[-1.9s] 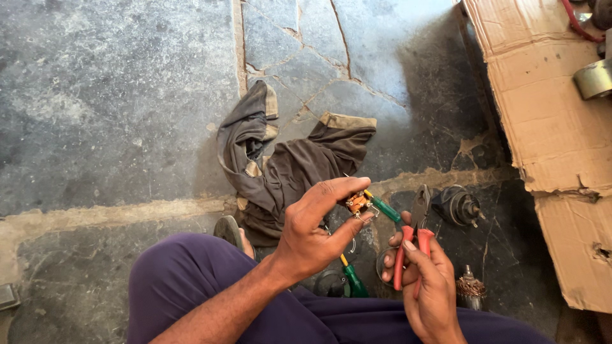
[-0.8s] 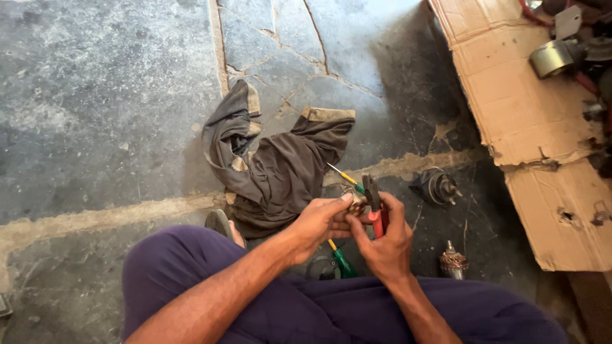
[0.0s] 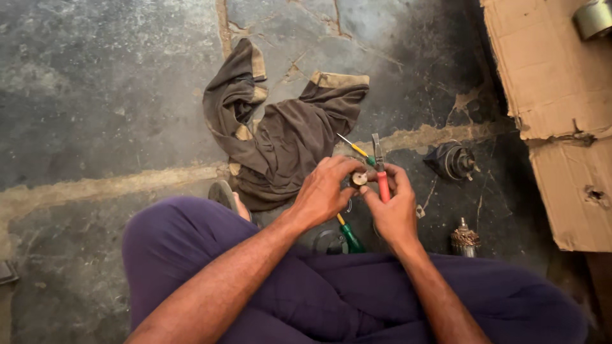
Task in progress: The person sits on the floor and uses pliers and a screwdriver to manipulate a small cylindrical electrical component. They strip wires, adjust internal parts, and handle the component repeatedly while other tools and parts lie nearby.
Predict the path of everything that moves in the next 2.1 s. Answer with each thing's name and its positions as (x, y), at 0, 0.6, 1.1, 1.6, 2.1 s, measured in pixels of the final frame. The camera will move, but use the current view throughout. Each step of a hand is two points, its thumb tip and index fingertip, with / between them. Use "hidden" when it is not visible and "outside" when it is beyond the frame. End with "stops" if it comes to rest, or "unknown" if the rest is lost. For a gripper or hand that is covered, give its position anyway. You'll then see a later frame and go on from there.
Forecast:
red-handled pliers: (382, 172) (372, 174) (366, 176) (370, 180) (370, 187)
small cylindrical electrical component: (358, 179) (344, 172) stops
left hand: (352, 191)/(360, 169) (344, 184)/(347, 164) (344, 177)/(342, 160) stops
right hand: (365, 186)/(380, 165) (373, 178)/(364, 174) (364, 189)/(376, 157) (361, 190)/(367, 162) (364, 194)/(369, 161)

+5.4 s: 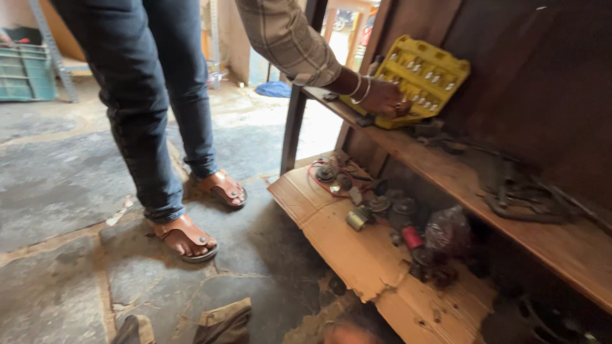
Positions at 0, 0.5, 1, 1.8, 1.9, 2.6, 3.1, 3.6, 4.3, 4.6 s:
red-handled pliers: hidden hidden hidden outside outside (473, 142) (434, 125) outside outside outside
right hand: (369, 267)/(367, 240) (361, 338)/(360, 310) outside/(331, 339) outside outside (472, 166)/(482, 158) (431, 138)/(438, 143) outside outside outside

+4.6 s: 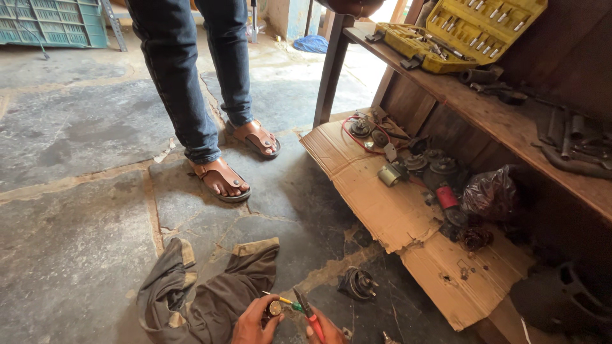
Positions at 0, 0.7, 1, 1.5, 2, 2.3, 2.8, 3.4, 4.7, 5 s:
red-handled pliers: (311, 316) (317, 310) (314, 308) (314, 309) (316, 306) (315, 309) (318, 313) (326, 318) (328, 311) (328, 308)
small cylindrical electrical component: (274, 309) (279, 292) (279, 294) (277, 295) (280, 297) (280, 299) (282, 301) (290, 300) (284, 292) (290, 292)
left hand: (283, 315)/(279, 292) (289, 299)/(281, 278) (289, 302)/(281, 280) (284, 302)/(277, 280) (286, 306)/(277, 283) (285, 307)/(277, 284) (284, 309)/(278, 283) (299, 310)/(285, 287) (286, 301)/(284, 275) (291, 304)/(287, 277)
right hand: (308, 325)/(311, 303) (324, 319)/(316, 284) (320, 319)/(314, 285) (325, 321)/(317, 286) (329, 317)/(317, 285) (327, 320)/(318, 285) (333, 322)/(317, 286) (324, 320)/(320, 299) (334, 314)/(322, 281) (326, 310)/(321, 289)

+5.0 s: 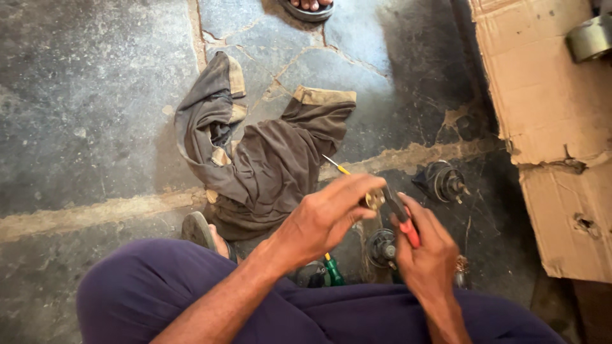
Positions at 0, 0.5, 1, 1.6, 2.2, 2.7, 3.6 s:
red-handled pliers: (404, 220) (406, 221) (397, 221) (399, 219) (406, 218) (393, 219) (442, 205)
small cylindrical electrical component: (372, 200) (363, 190) (363, 196) (370, 196) (368, 198) (367, 192) (345, 216)
left hand: (368, 213)/(377, 179) (369, 207)/(366, 172) (366, 210)/(364, 181) (369, 210)/(369, 178) (361, 195)/(372, 184) (359, 190)/(371, 175) (354, 222)/(351, 205)
right hand: (400, 220)/(405, 194) (402, 226)/(417, 189) (392, 229)/(409, 189) (391, 219)/(399, 196) (397, 224)/(413, 184) (389, 226)/(410, 185) (438, 211)/(436, 188)

